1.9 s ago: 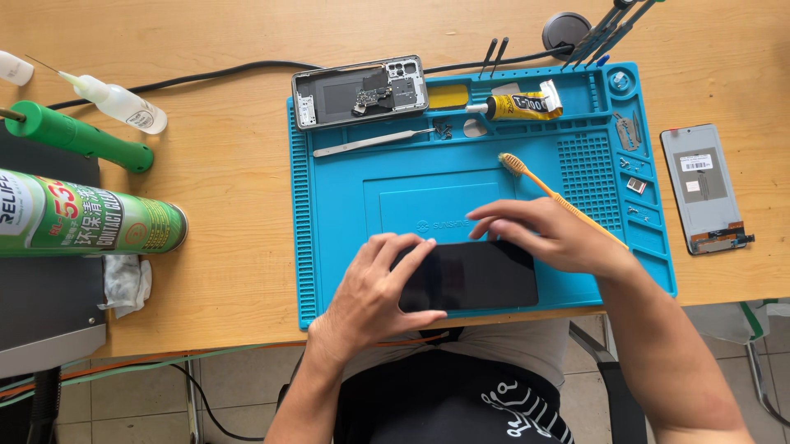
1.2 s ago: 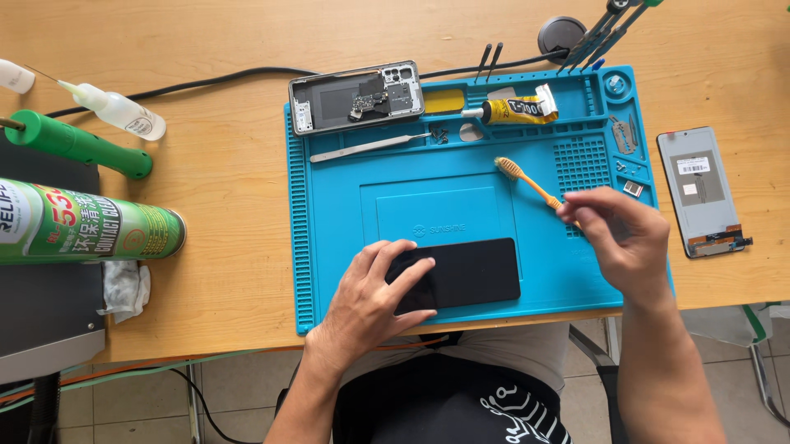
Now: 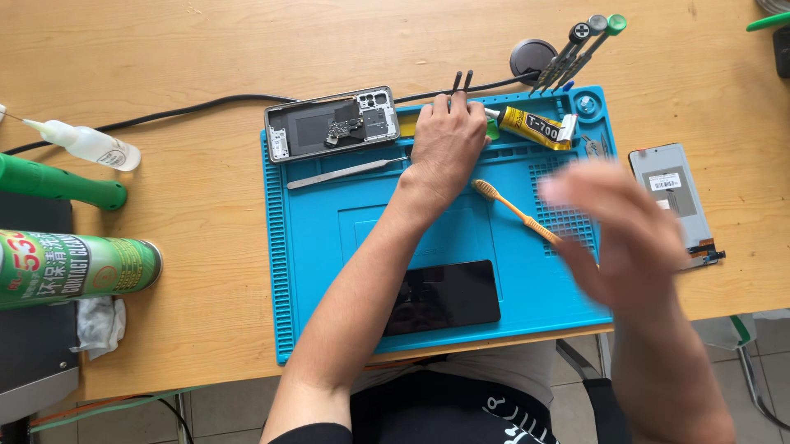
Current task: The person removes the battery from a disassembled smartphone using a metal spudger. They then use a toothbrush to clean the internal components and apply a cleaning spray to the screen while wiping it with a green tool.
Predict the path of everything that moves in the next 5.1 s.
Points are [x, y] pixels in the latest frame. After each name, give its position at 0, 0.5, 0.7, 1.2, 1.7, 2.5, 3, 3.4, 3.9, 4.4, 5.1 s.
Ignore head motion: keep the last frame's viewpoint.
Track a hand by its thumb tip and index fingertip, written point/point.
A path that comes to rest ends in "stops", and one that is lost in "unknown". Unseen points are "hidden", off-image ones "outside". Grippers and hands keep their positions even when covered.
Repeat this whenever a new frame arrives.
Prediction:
green plastic pry tool: [492, 130] [491, 131] [488, 133] [495, 252] [440, 261] [440, 261] [442, 264] [442, 261] [440, 263] [436, 259] [436, 257]
green contact cleaner spray can: [68, 266] [68, 266] [68, 266] [68, 266] [68, 266] [68, 266] [68, 266] [68, 266] [68, 266] [132, 343] [317, 341]
left hand: [487, 138]/[471, 115] [486, 142]/[471, 107] [480, 130]/[471, 105] [445, 274]/[445, 261] [404, 337]/[379, 271] [404, 337]/[380, 272] [405, 336]/[380, 272] [389, 339]/[364, 267] [33, 246]/outside [216, 324]/[92, 371] [381, 323]/[429, 318]

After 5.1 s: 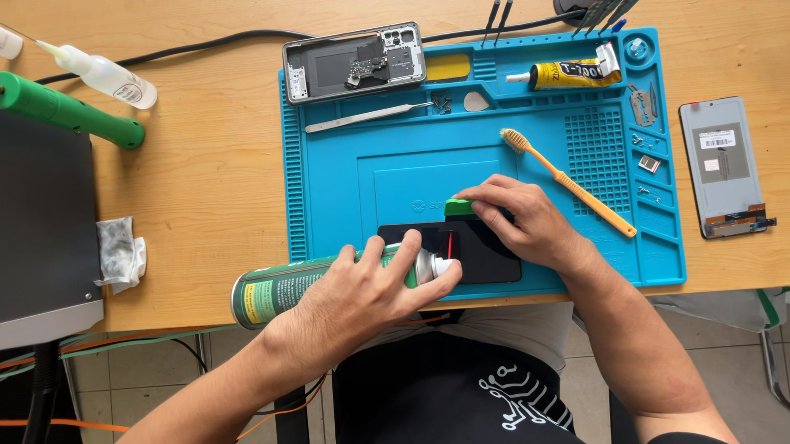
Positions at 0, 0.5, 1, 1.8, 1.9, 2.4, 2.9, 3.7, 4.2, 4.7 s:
green contact cleaner spray can: [333, 285] [332, 277] [294, 245] [156, 246] [155, 248] [161, 251] stops
left hand: [400, 269]/[451, 264] [397, 252]/[446, 253] [326, 248]/[314, 232] [199, 242]/outside [200, 245]/outside [412, 291]/[387, 224] [414, 289]/[386, 222] [409, 294]/[395, 223] stops
right hand: [474, 206]/[455, 197] [473, 207]/[454, 199] [470, 214]/[454, 202] [463, 227]/[454, 214] [464, 225]/[455, 212] [464, 225]/[459, 213] [463, 227]/[458, 216] [468, 211]/[464, 209] [464, 214]/[461, 213] [456, 213]/[447, 212]

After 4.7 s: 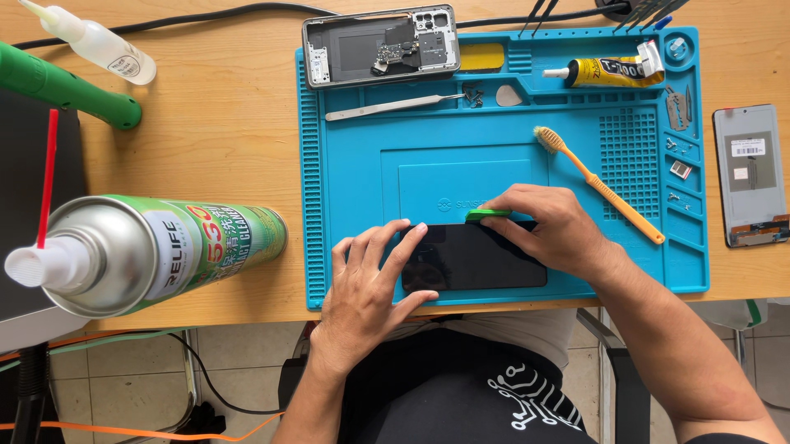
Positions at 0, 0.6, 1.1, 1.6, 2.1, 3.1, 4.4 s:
green contact cleaner spray can: [170, 248] [170, 248] [170, 240] [327, 278] [335, 269] [139, 249] [142, 250]
left hand: [431, 296]/[427, 227] [433, 297]/[426, 227] [226, 248]/outside [427, 293]/[467, 293] [439, 274]/[471, 275] [187, 248]/outside [439, 292]/[414, 226]
right hand: [487, 215]/[479, 214] [479, 216]/[473, 215] [479, 218]/[474, 210] [480, 212]/[474, 206] [480, 215]/[473, 207] [481, 226]/[473, 216] [473, 223]/[469, 213]

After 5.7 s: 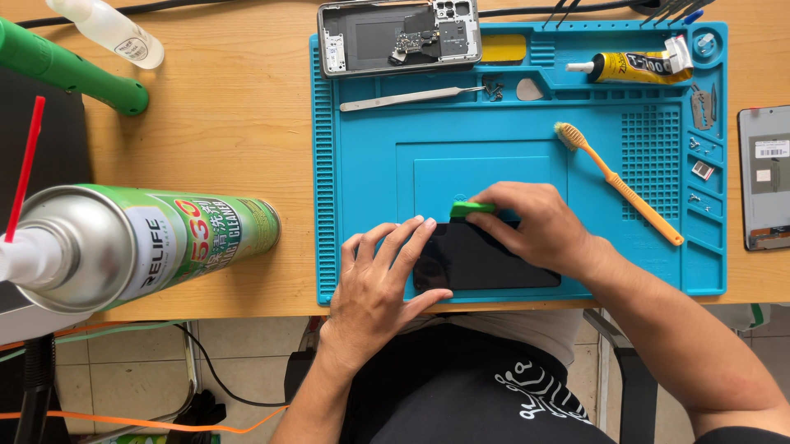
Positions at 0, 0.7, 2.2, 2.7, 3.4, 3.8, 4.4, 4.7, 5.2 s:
green plastic pry tool: [470, 208] [466, 215] [464, 205] [466, 214] [473, 208] [479, 218] [477, 215] [463, 219] [443, 216]
left hand: [453, 288]/[431, 223] [453, 290]/[430, 224] [446, 293]/[439, 223] [445, 292]/[435, 221] [443, 295]/[442, 233] [445, 295]/[448, 250] [447, 294]/[443, 248] [447, 291]/[422, 221] [444, 291]/[416, 220]
right hand: [470, 219]/[468, 210] [466, 222]/[464, 214] [465, 210]/[465, 210] [469, 212]/[466, 214] [475, 215]/[472, 216] [480, 223]/[471, 224] [482, 223]/[471, 221] [470, 222]/[461, 221] [451, 215]/[440, 214]

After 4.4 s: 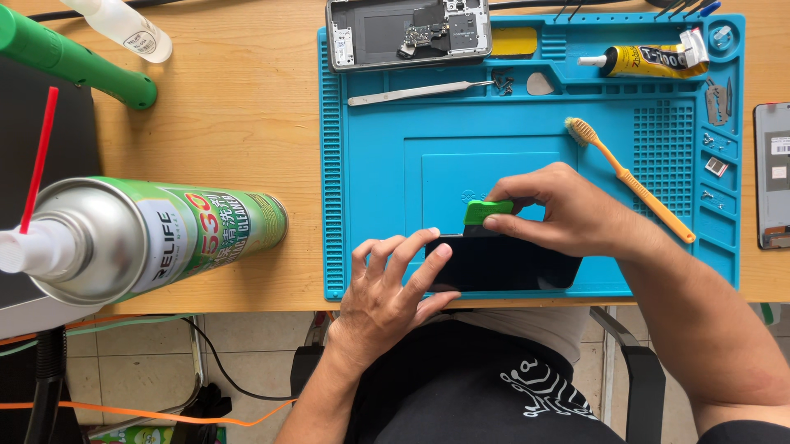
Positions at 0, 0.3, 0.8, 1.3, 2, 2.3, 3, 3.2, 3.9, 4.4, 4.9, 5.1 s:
green plastic pry tool: [486, 212] [472, 216] [451, 212] [450, 212] stops
green contact cleaner spray can: [160, 233] [160, 233] [160, 233] [160, 233] [160, 233] [160, 233] [160, 233] [163, 228] [309, 279] [308, 273] stops
left hand: [454, 291]/[452, 245] [454, 288]/[431, 217] [452, 288]/[425, 216] [451, 288]/[426, 217] [451, 288]/[428, 217] [450, 289]/[428, 217] [267, 311]/[32, 393] [234, 227]/outside [394, 272]/[440, 275] [389, 262]/[440, 266] stops
right hand: [491, 220]/[479, 217] [478, 218]/[470, 217] [460, 212]/[448, 211] [457, 213]/[446, 211] [456, 213]/[444, 211] [456, 214]/[446, 211] [453, 224]/[449, 213] [453, 219]/[447, 206] stops

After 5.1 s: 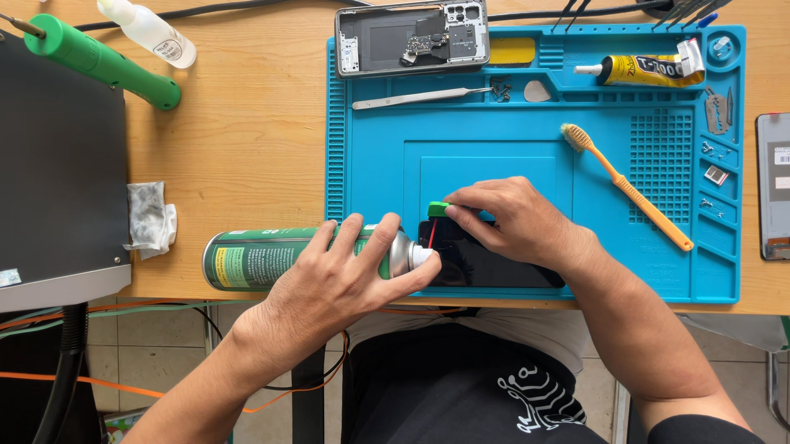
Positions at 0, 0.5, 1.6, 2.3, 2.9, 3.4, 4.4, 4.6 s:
green plastic pry tool: [439, 208] [440, 209] [449, 209] [470, 213] [472, 213] [464, 214] [446, 212] [446, 210]
green contact cleaner spray can: [306, 258] [306, 258] [160, 215] stops
left hand: [384, 249]/[427, 255] [384, 246]/[427, 255] [203, 216]/[23, 205] [445, 281]/[412, 221] [444, 282]/[416, 219] stops
right hand: [446, 215]/[443, 209] [447, 216]/[444, 209] [459, 218]/[450, 206] [478, 222]/[474, 208] [480, 222]/[475, 208] [471, 221]/[468, 211] [455, 219]/[453, 208] [455, 218]/[452, 208]

